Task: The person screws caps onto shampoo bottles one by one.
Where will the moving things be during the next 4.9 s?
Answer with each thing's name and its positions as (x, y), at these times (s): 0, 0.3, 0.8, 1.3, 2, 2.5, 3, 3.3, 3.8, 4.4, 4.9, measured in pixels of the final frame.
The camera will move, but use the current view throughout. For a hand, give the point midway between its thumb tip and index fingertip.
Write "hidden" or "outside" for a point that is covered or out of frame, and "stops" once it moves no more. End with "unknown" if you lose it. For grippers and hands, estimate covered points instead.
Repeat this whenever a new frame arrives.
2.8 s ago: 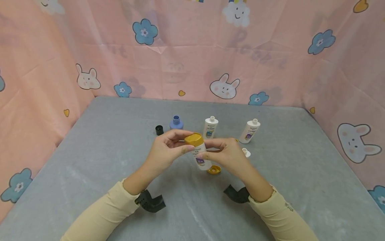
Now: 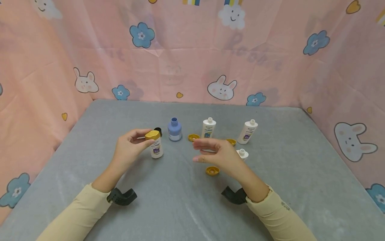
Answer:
white shampoo bottle with teal label: (242, 155) (242, 155) (242, 155) (242, 155) (242, 155) (242, 155) (242, 155) (242, 155) (238, 162) stops
left hand: (160, 136) (159, 136) (159, 137) (159, 130) (199, 139) (212, 146) (221, 159) (223, 163) (222, 169) stops
right hand: (199, 151) (199, 151) (199, 151) (203, 148) (223, 141) (239, 143) (244, 148) (243, 153) (240, 158) stops

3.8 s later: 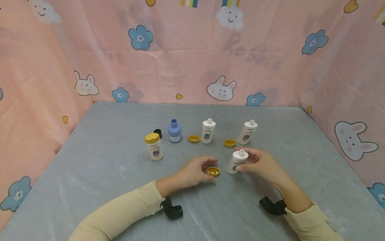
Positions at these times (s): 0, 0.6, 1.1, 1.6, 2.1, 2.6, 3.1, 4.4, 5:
white shampoo bottle with teal label: (237, 162) (237, 162) (237, 162) (237, 162) (236, 161) (229, 156) (226, 149) (222, 154) (222, 154)
gold oval bottle cap: (213, 172) (213, 172) (213, 172) (213, 168) (210, 158) (207, 146) (205, 141) stops
left hand: (222, 170) (223, 171) (223, 171) (223, 167) (219, 156) (213, 147) (212, 141) (209, 137) (210, 139)
right hand: (239, 159) (240, 158) (241, 159) (240, 159) (240, 157) (233, 150) (230, 144) (224, 149) (223, 149)

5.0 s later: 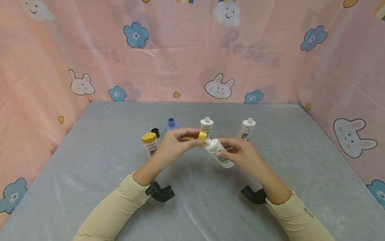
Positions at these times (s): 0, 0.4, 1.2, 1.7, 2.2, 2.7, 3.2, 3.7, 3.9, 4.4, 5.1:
gold oval bottle cap: (202, 138) (204, 141) (205, 144) stops
left hand: (207, 138) (208, 140) (211, 144) (212, 146) (211, 141) (211, 145) (209, 142) (211, 145) (211, 145) (210, 140) (211, 146)

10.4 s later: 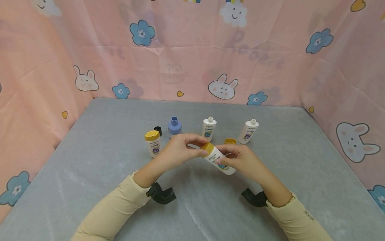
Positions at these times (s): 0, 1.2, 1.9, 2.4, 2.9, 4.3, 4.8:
white shampoo bottle with teal label: (220, 161) (220, 162) (222, 170) (222, 165) (222, 158) stops

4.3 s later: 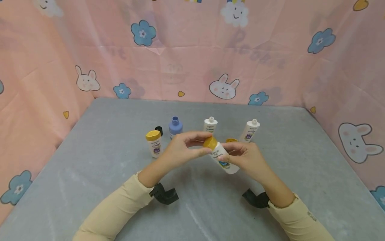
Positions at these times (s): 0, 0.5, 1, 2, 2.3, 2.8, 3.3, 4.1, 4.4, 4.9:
white shampoo bottle with teal label: (224, 159) (224, 159) (224, 161) (223, 167) (226, 163) (258, 141) (275, 136) stops
gold oval bottle cap: (211, 143) (211, 144) (211, 145) (212, 150) (215, 149) (260, 126) (284, 124) stops
left hand: (216, 144) (217, 144) (217, 145) (217, 150) (219, 148) (219, 147) (219, 147) (221, 149) (221, 150) (229, 147)
right hand: (223, 153) (223, 152) (223, 154) (223, 158) (227, 156) (264, 135) (284, 131) (286, 132) (286, 132) (292, 121)

